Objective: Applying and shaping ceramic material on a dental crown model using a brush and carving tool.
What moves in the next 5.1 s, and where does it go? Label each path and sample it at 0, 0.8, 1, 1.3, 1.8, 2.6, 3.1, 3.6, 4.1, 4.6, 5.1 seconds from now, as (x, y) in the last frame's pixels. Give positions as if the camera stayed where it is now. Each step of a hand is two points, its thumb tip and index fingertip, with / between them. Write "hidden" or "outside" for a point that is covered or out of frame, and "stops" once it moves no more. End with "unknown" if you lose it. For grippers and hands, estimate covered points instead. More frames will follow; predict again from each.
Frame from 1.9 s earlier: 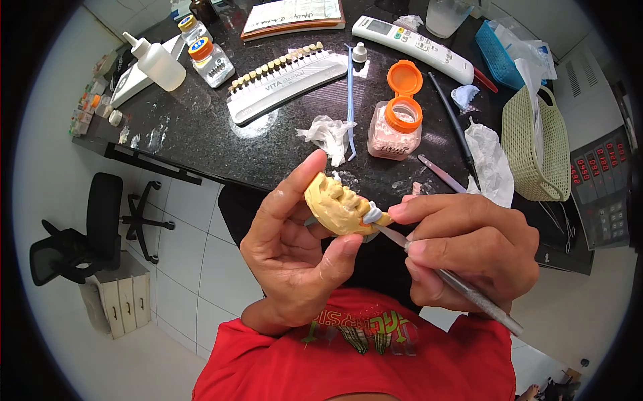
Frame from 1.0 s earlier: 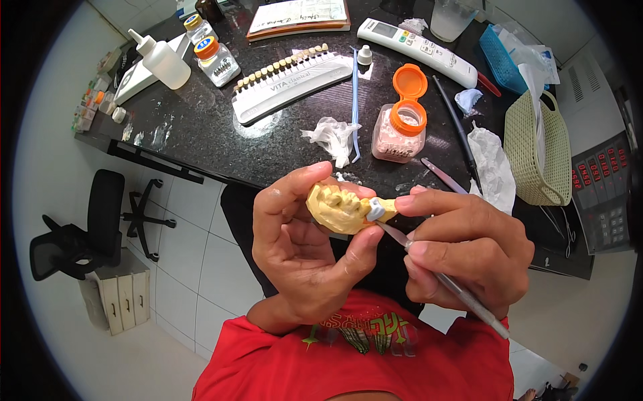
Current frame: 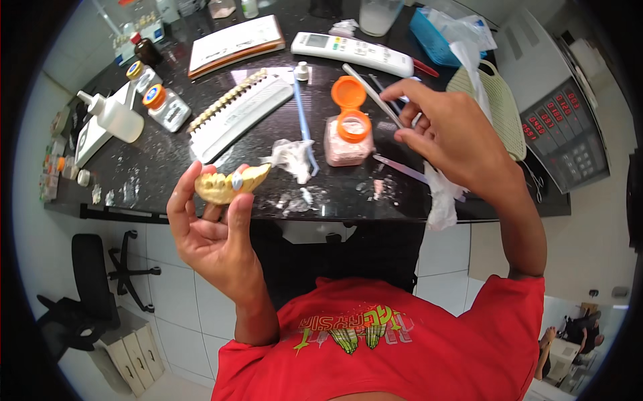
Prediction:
yellow dental cast with crown: (230, 184) (225, 167) (219, 168) stops
metal scalpel: (383, 105) (371, 111) stops
large white tissue: (442, 195) (442, 195) (439, 177) (454, 174) (520, 168) (407, 297) (412, 283) (410, 281) (403, 286) (363, 260) (370, 264)
left hand: (243, 192)/(190, 167) (221, 185)/(203, 169) (219, 188)/(201, 175) (210, 193)/(179, 172) (413, 247)/(408, 209) (397, 265)/(394, 264) (387, 258)/(395, 250) (400, 289)/(394, 255) (383, 278)/(380, 269) (357, 253)/(361, 237) (369, 264)/(363, 248)
right hand: (406, 131)/(402, 105) (456, 136)/(445, 111) (463, 136)/(453, 111) (507, 142)/(503, 126) (555, 136)/(554, 100) (453, 281)/(411, 239) (429, 276)/(424, 254) (416, 273)/(408, 265) (410, 278)/(406, 237) (407, 289)/(383, 248) (372, 270)/(374, 253)

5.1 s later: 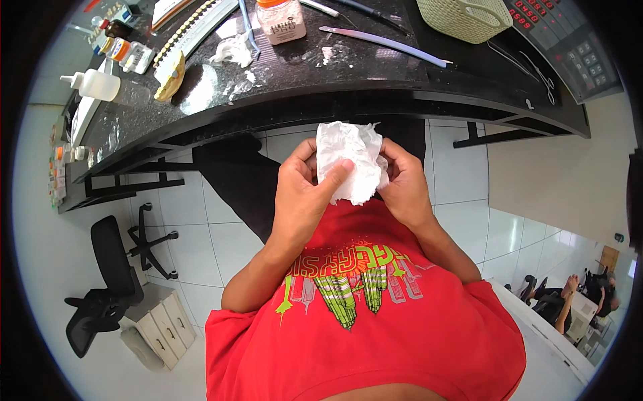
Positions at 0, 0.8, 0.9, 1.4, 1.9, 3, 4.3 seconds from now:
yellow dental cast with crown: (172, 79) (172, 79) (172, 79) (175, 86) (182, 88) (185, 88) (186, 92)
large white tissue: (350, 160) (257, 186) (207, 187) (172, 129) stops
left hand: (348, 160)/(342, 146) (259, 187)/(259, 167) (222, 183)/(211, 162) (194, 116)/(160, 93) (185, 115)/(168, 93) (186, 120)/(169, 92) (191, 117)/(175, 91)
right hand: (360, 173)/(359, 154) (270, 151)/(232, 122) (241, 108)/(215, 73) (207, 81)/(173, 65) (213, 86)/(185, 71) (212, 83)/(190, 71) (213, 91)/(190, 77)

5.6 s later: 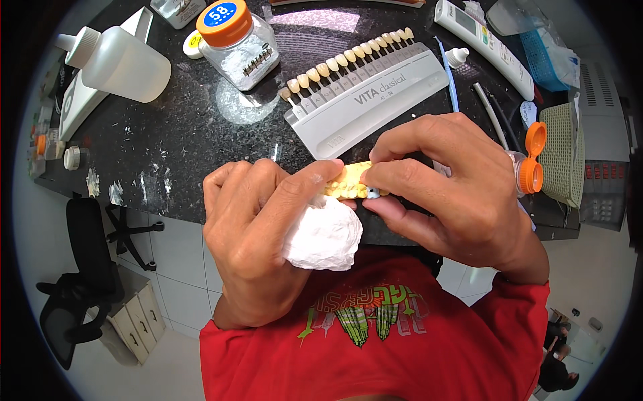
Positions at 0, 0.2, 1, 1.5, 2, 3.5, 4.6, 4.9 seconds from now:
yellow dental cast with crown: (352, 180) (352, 180) (355, 176) (370, 192) (379, 212) (372, 208) (367, 203) (365, 201)
large white tissue: (323, 234) (322, 233) (308, 232) (301, 272) (320, 274) (307, 269) stops
left hand: (339, 212)/(326, 166) (339, 212)/(330, 166) (343, 208)/(311, 133) (368, 266)/(313, 150) (407, 240)/(352, 166) (397, 238)/(330, 144) stops
right hand: (389, 200)/(384, 178) (389, 200)/(383, 178) (394, 190)/(380, 152) (413, 222)/(424, 148) (426, 240)/(404, 199) (420, 213)/(394, 201) (416, 225)/(396, 203) (412, 222)/(392, 201)

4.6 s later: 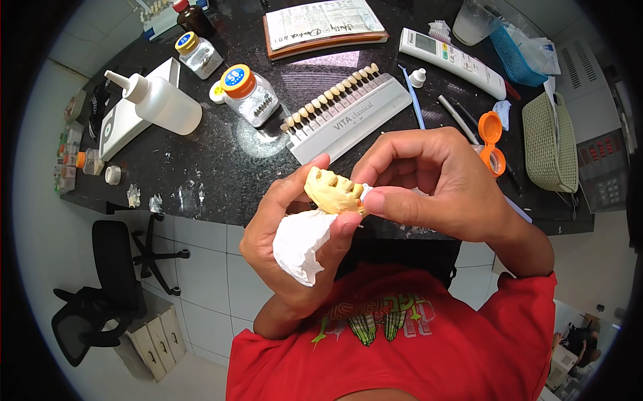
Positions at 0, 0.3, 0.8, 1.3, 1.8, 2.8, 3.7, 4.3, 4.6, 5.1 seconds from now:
yellow dental cast with crown: (337, 192) (336, 192) (340, 191) (333, 197) (408, 200) (466, 244) (463, 248) (463, 252) (466, 250) (462, 234)
metal scalpel: (465, 126) (465, 126) (465, 126) (465, 126) (465, 126) (572, 292) (570, 293) (569, 301) (569, 303) (573, 284)
large white tissue: (300, 243) (300, 242) (304, 242) (299, 234) (356, 239) (411, 284) (406, 294) (404, 296) (404, 290) (404, 276)
left hand: (362, 214)/(315, 159) (363, 214)/(315, 159) (364, 213)/(316, 160) (329, 230)/(297, 170) (405, 230)/(365, 175) (477, 274)/(436, 230) (473, 281)/(426, 221) (473, 287)/(423, 224) (472, 284)/(427, 222) (471, 265)/(431, 204)
right hand: (369, 201)/(360, 193) (366, 201)/(358, 192) (371, 197)/(362, 188) (558, 136)/(555, 131) (489, 161)/(489, 147) (522, 287)/(548, 259) (516, 284)/(540, 254) (510, 294)/(541, 270) (510, 298)/(543, 272) (516, 281)/(539, 250)

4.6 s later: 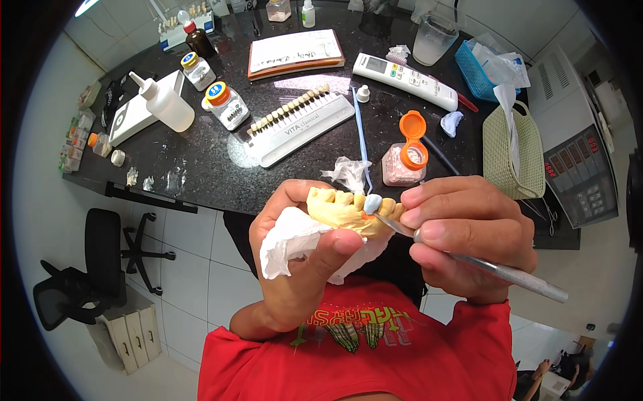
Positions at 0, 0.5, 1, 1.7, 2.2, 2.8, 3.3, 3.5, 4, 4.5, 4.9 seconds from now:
yellow dental cast with crown: (356, 212) (356, 200) (355, 192) (367, 191) (357, 200) (366, 205) (368, 206) (368, 205) (368, 203) (378, 216) (381, 227)
metal scalpel: (471, 260) (477, 238) (470, 226) (484, 231) (459, 240) (466, 248) (467, 251) (468, 252) (466, 244) (507, 205) (467, 203)
large white tissue: (295, 238) (299, 228) (300, 221) (329, 208) (337, 238) (345, 245) (347, 246) (347, 245) (347, 242) (347, 208) (352, 209)
left hand: (353, 237)/(327, 191) (358, 223)/(334, 179) (357, 214)/(332, 173) (337, 180)/(375, 145) (330, 193)/(389, 182) (340, 202)/(389, 206) (344, 205)/(390, 208) (341, 200)/(395, 203) (339, 200)/(394, 206) (350, 201)/(415, 192) (350, 205)/(408, 210)
right hand: (404, 260)/(433, 228) (410, 243)/(432, 210) (406, 234)/(431, 204) (437, 233)/(462, 210) (422, 238)/(441, 218) (420, 240)/(444, 221) (421, 241)/(445, 224) (421, 242)/(444, 224) (417, 235)/(441, 220) (431, 243)/(442, 171) (391, 229)/(392, 174)

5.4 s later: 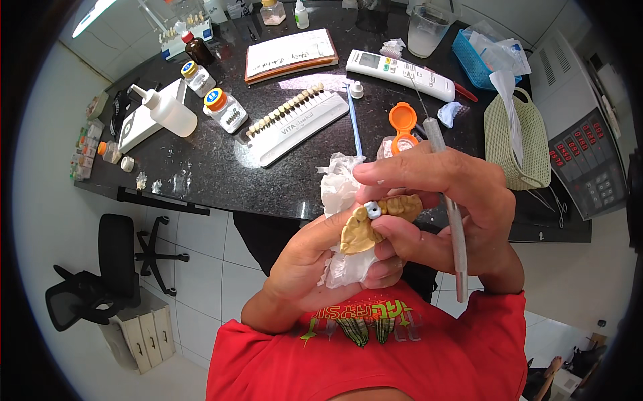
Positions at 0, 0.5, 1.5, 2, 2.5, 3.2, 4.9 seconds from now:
yellow dental cast with crown: (373, 220) (378, 217) (349, 199) (333, 191) (284, 182) (293, 190) (296, 193)
metal scalpel: (448, 190) (460, 191) (468, 233) (402, 193) (340, 188) (333, 216) (339, 219)
large white tissue: (342, 203) (348, 201) (310, 196) (296, 216) (265, 226) (276, 226) (278, 228)
left hand: (342, 197)/(401, 204) (352, 199)/(410, 198) (325, 196)/(362, 134) (315, 213)/(296, 159) (291, 211)/(261, 196) (291, 214)/(270, 207) (290, 218)/(272, 213)
right hand: (379, 220)/(372, 172) (385, 230)/(394, 155) (417, 286)/(441, 236) (367, 213)/(377, 174) (330, 215)/(335, 178) (326, 227)/(327, 206) (333, 228)/(329, 206)

